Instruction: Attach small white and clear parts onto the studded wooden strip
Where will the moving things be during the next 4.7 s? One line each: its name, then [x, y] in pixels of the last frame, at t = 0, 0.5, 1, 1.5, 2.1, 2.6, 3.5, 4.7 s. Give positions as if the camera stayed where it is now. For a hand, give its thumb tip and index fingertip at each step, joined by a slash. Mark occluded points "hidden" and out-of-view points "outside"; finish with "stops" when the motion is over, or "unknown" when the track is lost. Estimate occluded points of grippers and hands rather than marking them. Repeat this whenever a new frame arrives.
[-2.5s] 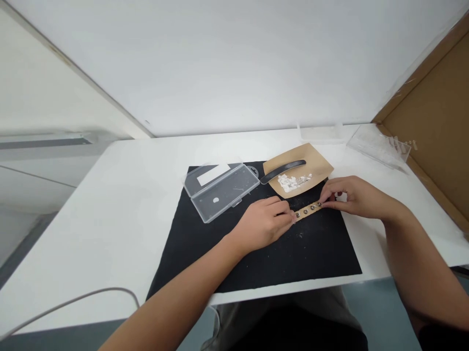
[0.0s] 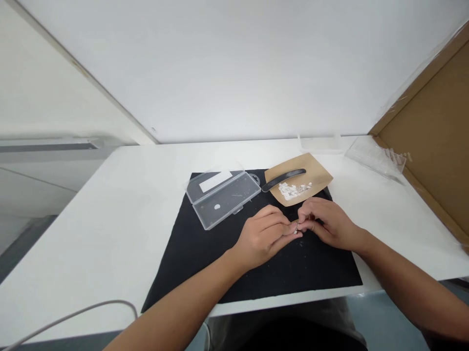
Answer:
left hand: [299, 235]/[296, 233] [299, 234]/[296, 232] [298, 233]/[295, 232] [297, 230]/[297, 227] [293, 226]/[296, 224] [293, 227]/[297, 224] [291, 225]/[294, 227] [291, 225]/[295, 220]
right hand: [299, 223]/[303, 226] [300, 223]/[307, 227] [300, 221]/[302, 224] [302, 224]/[304, 226] [303, 223]/[310, 229] [307, 222]/[309, 228] [307, 221]/[301, 221] [307, 210]/[307, 209]

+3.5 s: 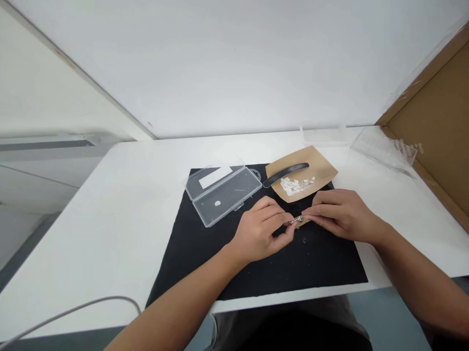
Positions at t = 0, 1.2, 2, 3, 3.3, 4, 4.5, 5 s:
left hand: [294, 222]/[296, 224] [294, 222]/[298, 217] [293, 219]/[296, 213] [295, 223]/[297, 218] [296, 225]/[300, 219] [295, 221]/[296, 215] [293, 219]/[292, 211] [293, 218]/[292, 210]
right hand: [311, 218]/[305, 217] [311, 206]/[311, 205] [314, 196]/[310, 195] [305, 221]/[306, 226] [305, 225]/[309, 230] [319, 208]/[321, 207] [331, 174]/[333, 169] [326, 176]/[321, 172]

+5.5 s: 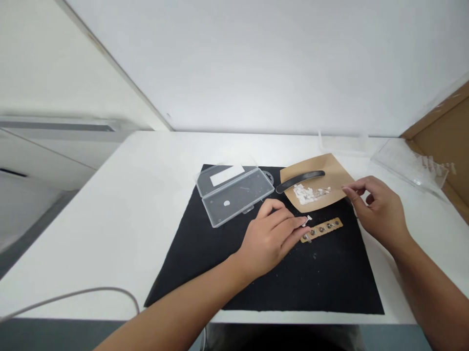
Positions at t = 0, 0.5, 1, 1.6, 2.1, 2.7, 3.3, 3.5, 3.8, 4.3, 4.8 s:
small white part: [309, 218] [308, 219] [309, 219] [313, 233] [338, 215] [336, 220] [339, 223] [338, 223] [339, 224] hidden hidden
left hand: [307, 230]/[309, 222] [307, 230]/[310, 223] [305, 229]/[309, 221] [310, 239]/[313, 235] [312, 244]/[311, 227] [307, 241]/[306, 228] stops
right hand: [346, 188]/[345, 191] [344, 190]/[344, 187] [331, 219]/[327, 213] [319, 236]/[313, 234] [344, 218]/[344, 220] [342, 222]/[344, 226] [345, 225]/[349, 229] [345, 225]/[349, 230] [342, 229]/[339, 227] [336, 224]/[329, 223] [337, 223]/[332, 225]

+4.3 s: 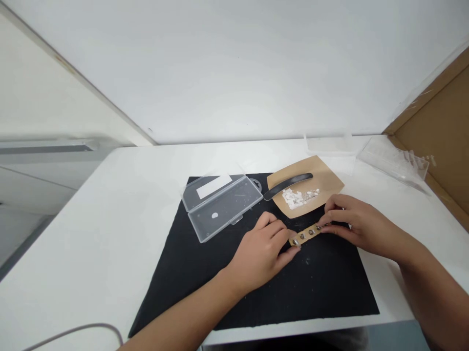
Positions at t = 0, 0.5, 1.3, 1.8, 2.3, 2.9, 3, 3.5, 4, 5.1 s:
right hand: [325, 228]/[319, 227] [326, 227]/[322, 229] [328, 231]/[323, 233] [327, 228]/[324, 232] [329, 232]/[322, 230] [325, 228]/[322, 228] [325, 228]/[322, 228] [326, 228]/[320, 226] [320, 235]/[315, 231] [354, 188]/[354, 181]

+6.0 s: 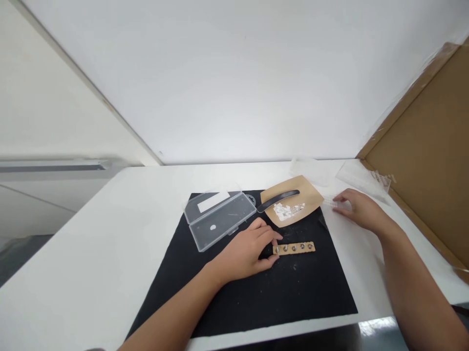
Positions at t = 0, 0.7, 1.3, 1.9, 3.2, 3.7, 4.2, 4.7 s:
thin silver chain with cross charm: [335, 204] [332, 203] [331, 198] [324, 194] [247, 197] [260, 200] [262, 218] [255, 206]
left hand: [275, 255]/[283, 241] [275, 252]/[282, 243] [274, 255]/[281, 244] [274, 255]/[280, 244] [235, 213]/[249, 211] [241, 217]/[254, 211] [249, 218]/[260, 213] [247, 217]/[257, 208]
right hand: [335, 208]/[335, 203] [329, 206]/[330, 203] [335, 198]/[336, 203] [330, 193]/[324, 190] [259, 188]/[266, 192] [270, 183]/[276, 184] [263, 210]/[253, 214] [259, 216]/[250, 211]

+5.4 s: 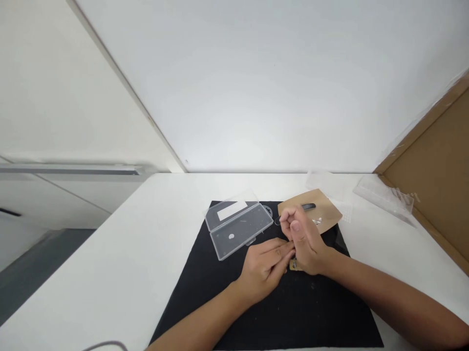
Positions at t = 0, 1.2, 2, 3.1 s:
thin silver chain with cross charm: hidden [287, 253] [286, 231] [285, 230]
left hand: [291, 253]/[304, 251] [286, 241]/[293, 244] [282, 237]/[288, 241] [281, 239]/[292, 235]
right hand: [292, 222]/[281, 225] [281, 224]/[285, 229] [291, 232]/[283, 224] [290, 230]/[296, 230]

